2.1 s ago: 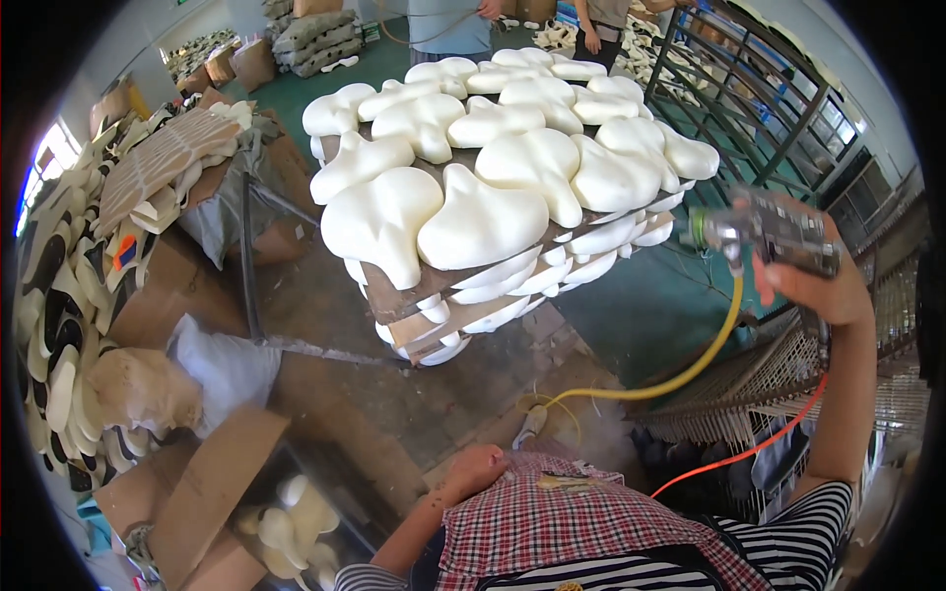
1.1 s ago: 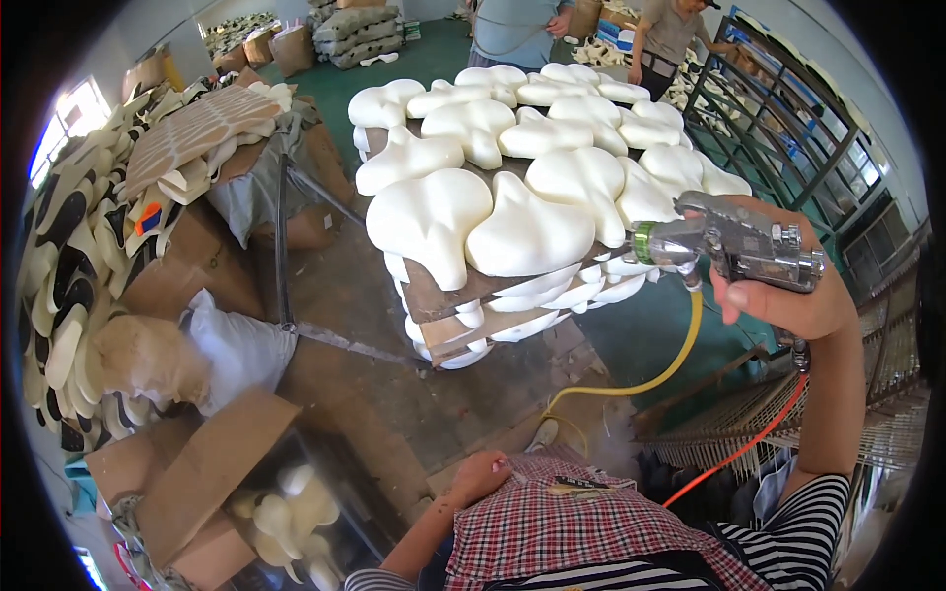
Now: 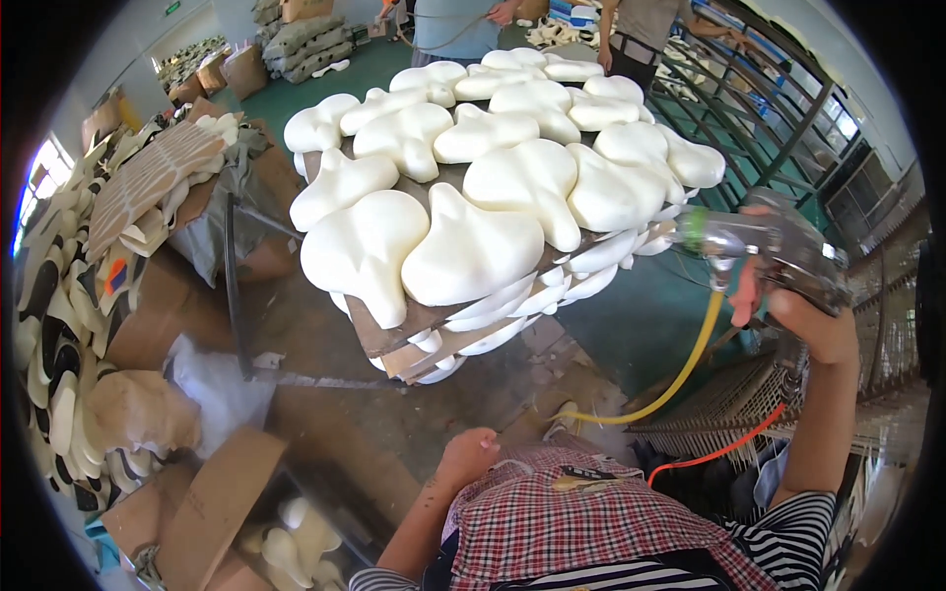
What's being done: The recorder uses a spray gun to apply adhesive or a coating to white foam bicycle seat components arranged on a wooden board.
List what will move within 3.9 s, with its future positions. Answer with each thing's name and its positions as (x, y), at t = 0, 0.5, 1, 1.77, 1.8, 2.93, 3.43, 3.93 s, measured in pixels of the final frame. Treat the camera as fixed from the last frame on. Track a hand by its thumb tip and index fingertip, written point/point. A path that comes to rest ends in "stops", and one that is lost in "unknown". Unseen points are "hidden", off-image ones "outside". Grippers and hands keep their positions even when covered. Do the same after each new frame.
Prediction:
metal spray gun with hoses: (761, 244) (734, 235) (726, 216) (786, 236) (788, 236) (757, 162) (777, 166) (798, 216)
wooden board with white foam seats: (495, 163) (495, 163) (495, 163) (495, 163) (495, 163) (495, 163) (495, 163) (522, 172)
left hand: (493, 445)/(491, 438) (425, 238)/(439, 222) (423, 230)/(434, 220) (612, 281)/(606, 289) (612, 281)/(606, 289) (598, 322)/(592, 328) (605, 299)/(603, 300) (589, 258)/(582, 249)
right hand: (768, 306)/(738, 220) (741, 250)/(727, 225) (733, 229)/(717, 210) (787, 245)/(783, 219) (788, 246)/(783, 220) (783, 189)/(744, 157) (796, 187)/(761, 153) (795, 220)/(793, 203)

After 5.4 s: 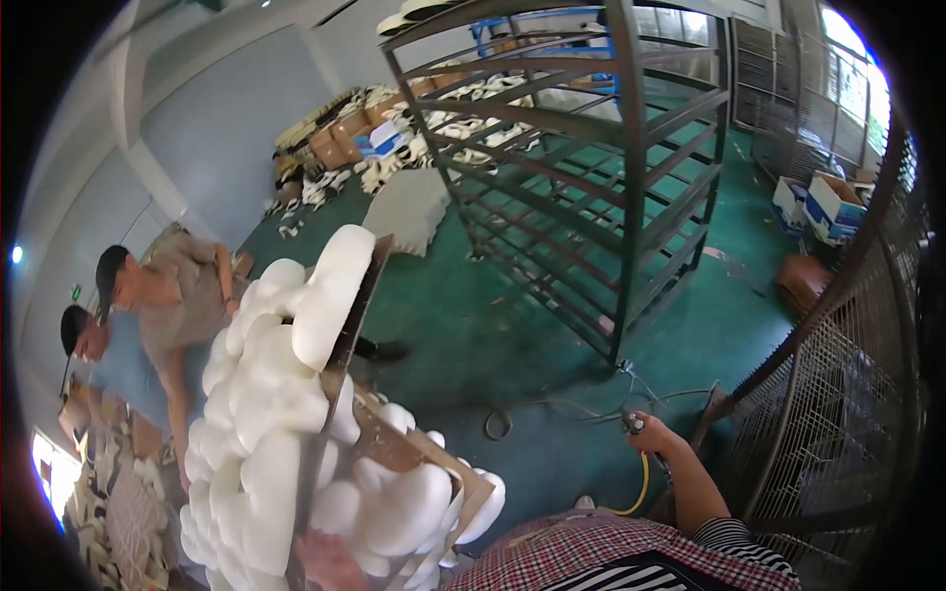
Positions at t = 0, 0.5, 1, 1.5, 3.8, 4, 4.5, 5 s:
metal spray gun with hoses: (636, 424) (665, 418) (713, 418) (704, 396) outside outside outside outside
wooden board with white foam seats: (273, 406) (286, 302) (361, 193) (357, 204) hidden hidden hidden hidden
left hand: (292, 536)/(308, 534) (323, 386)/(338, 379) (461, 197)/(472, 196) (604, 261)/(604, 254) (411, 574)/(411, 572) outside outside outside
right hand: (629, 439)/(629, 419) (659, 434)/(660, 417) (706, 434)/(709, 411) (694, 412)/(691, 390) outside/(321, 576) outside outside outside

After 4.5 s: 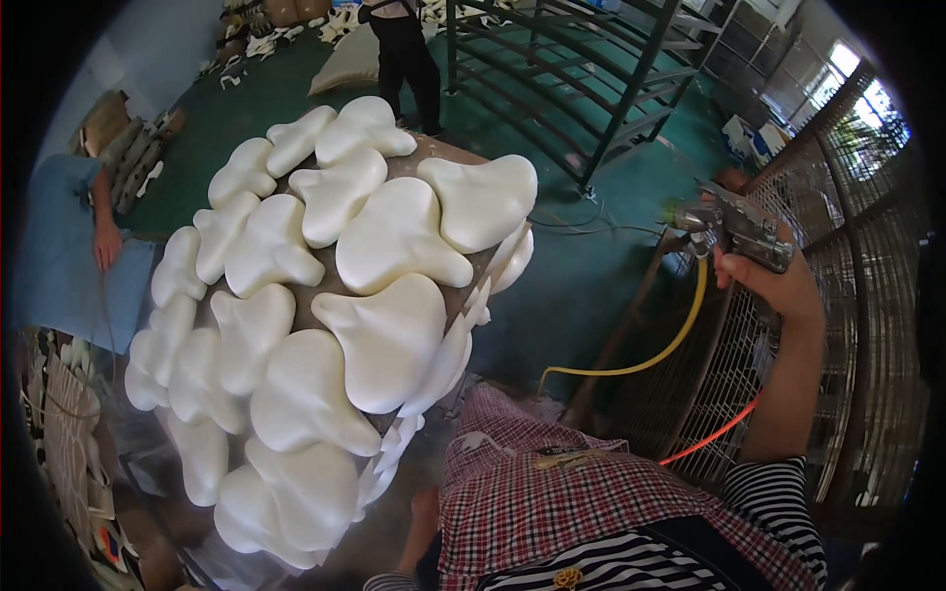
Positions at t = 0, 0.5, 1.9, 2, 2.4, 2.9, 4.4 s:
metal spray gun with hoses: (732, 229) (757, 288) (606, 180) (581, 148) (549, 124) (572, 141) (700, 373)
left hand: (438, 495)/(436, 494) (424, 506)/(422, 503) (439, 528)/(432, 529) (447, 524)/(440, 524) (453, 519)/(446, 520) (450, 515)/(444, 515) (422, 522)/(421, 520)
right hand: (727, 264)/(715, 208) (743, 330)/(734, 256) (613, 237)/(565, 166) (582, 198)/(547, 137) (552, 166)/(520, 130) (569, 193)/(528, 142) (685, 426)/(668, 326)

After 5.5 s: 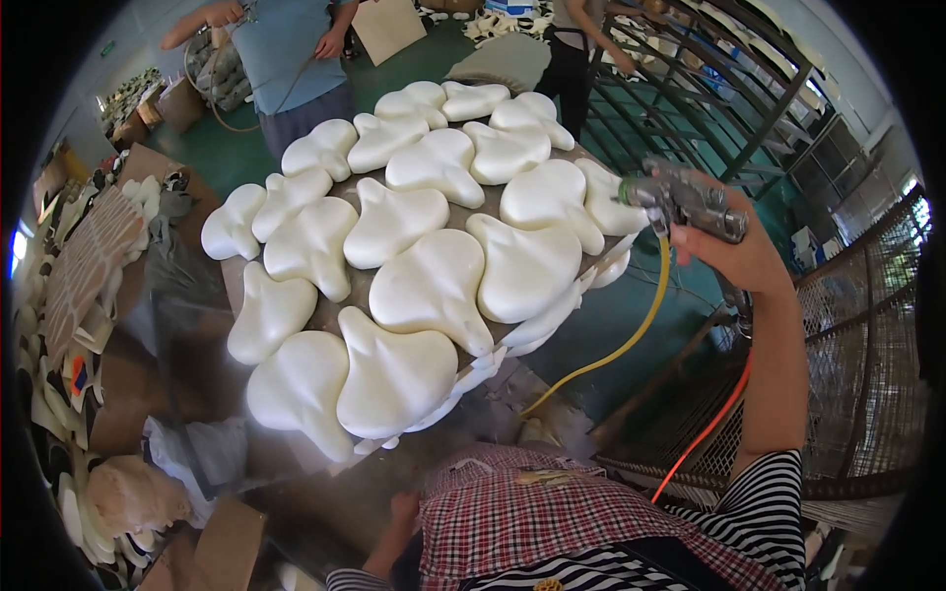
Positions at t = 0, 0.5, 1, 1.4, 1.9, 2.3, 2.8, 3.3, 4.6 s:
metal spray gun with hoses: (684, 201) (752, 316) (769, 366) (777, 391) (713, 366) (638, 267) (646, 302) (694, 465) (699, 497)
left hand: (419, 498)/(417, 499) (420, 497)/(421, 499) (438, 504)/(435, 507) (440, 525)/(437, 524) (428, 526)/(425, 526) (413, 542)/(413, 540) (403, 536)/(402, 532) (401, 539)/(399, 536) (429, 556)/(426, 554)
right hand: (680, 237)/(661, 183) (746, 357)/(739, 292) (758, 400)/(754, 339) (769, 416)/(769, 357) (704, 411)/(694, 331) (623, 321)/(607, 253) (634, 360)/(620, 285) (679, 507)/(678, 429) (689, 529)/(681, 461)

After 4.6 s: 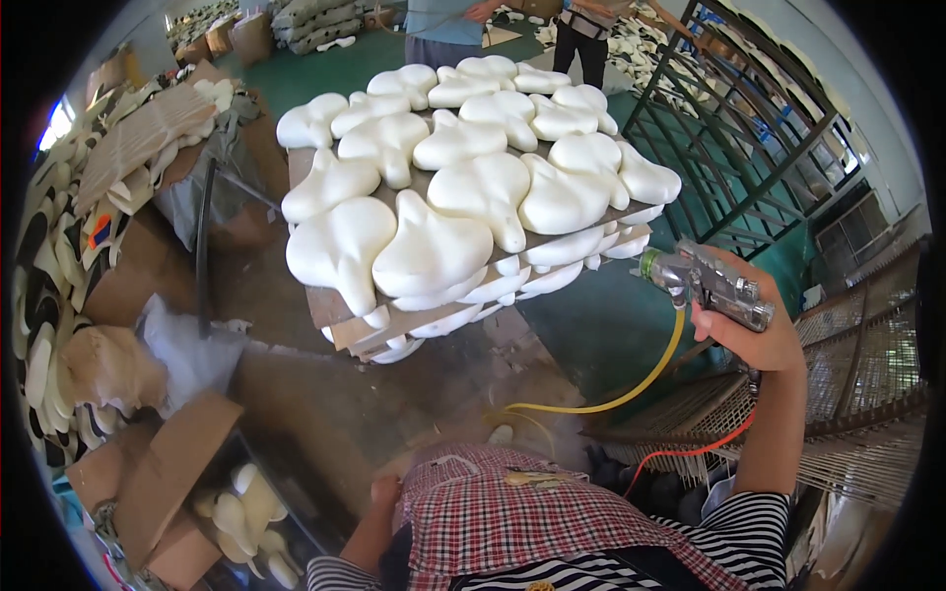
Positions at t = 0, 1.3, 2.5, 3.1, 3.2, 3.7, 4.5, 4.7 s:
metal spray gun with hoses: (709, 284) (539, 295) (553, 338) (742, 226) (763, 221) (784, 249) (752, 211) (750, 212)
wooden board with white foam seats: (466, 163) (466, 163) (466, 163) (466, 163) (466, 163) (466, 163) (483, 172) (489, 173)
left hand: (400, 483)/(397, 480) (359, 501)/(368, 509) (380, 470)/(376, 466) (495, 326)/(497, 329) (521, 291)/(524, 295) (476, 266)/(489, 275) (463, 251)/(462, 252) (461, 261)/(456, 262)
right hand: (707, 318)/(690, 251) (522, 375)/(519, 264) (538, 401)/(512, 318) (738, 239)/(724, 218) (766, 232)/(753, 221) (781, 244)/(776, 247) (746, 210)/(747, 206) (744, 212)/(743, 211)

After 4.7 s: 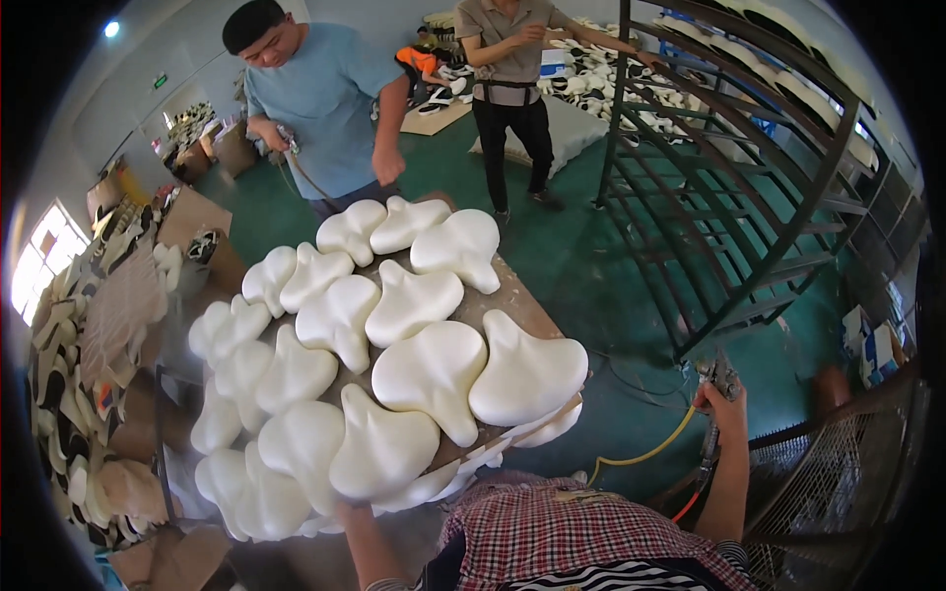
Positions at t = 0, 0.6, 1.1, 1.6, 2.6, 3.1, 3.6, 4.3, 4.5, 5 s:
metal spray gun with hoses: (720, 377) (682, 377) (680, 388) (667, 371) (646, 385) (664, 394) (707, 395) (744, 419) (735, 383) (608, 331)
wooden board with white foam seats: (377, 355) (378, 353) (360, 359) (351, 372) (376, 332) (408, 279) (549, 136) (623, 154) stops
left hand: (333, 479)/(338, 472) (345, 485)/(343, 477) (346, 492)/(348, 484) (346, 508)/(350, 501) (318, 382)/(321, 372) (351, 404)/(355, 397) (572, 268)/(558, 241) (728, 258)/(721, 251) (637, 349)/(633, 342) (407, 543)/(407, 544)
right hand: (706, 382)/(708, 374) (670, 384)/(673, 376) (668, 397)/(668, 392) (662, 384)/(664, 381) (635, 400)/(643, 370) (656, 405)/(665, 380) (697, 403)/(704, 384) (738, 423)/(731, 421) (735, 396)/(725, 385) (597, 363)/(600, 322)

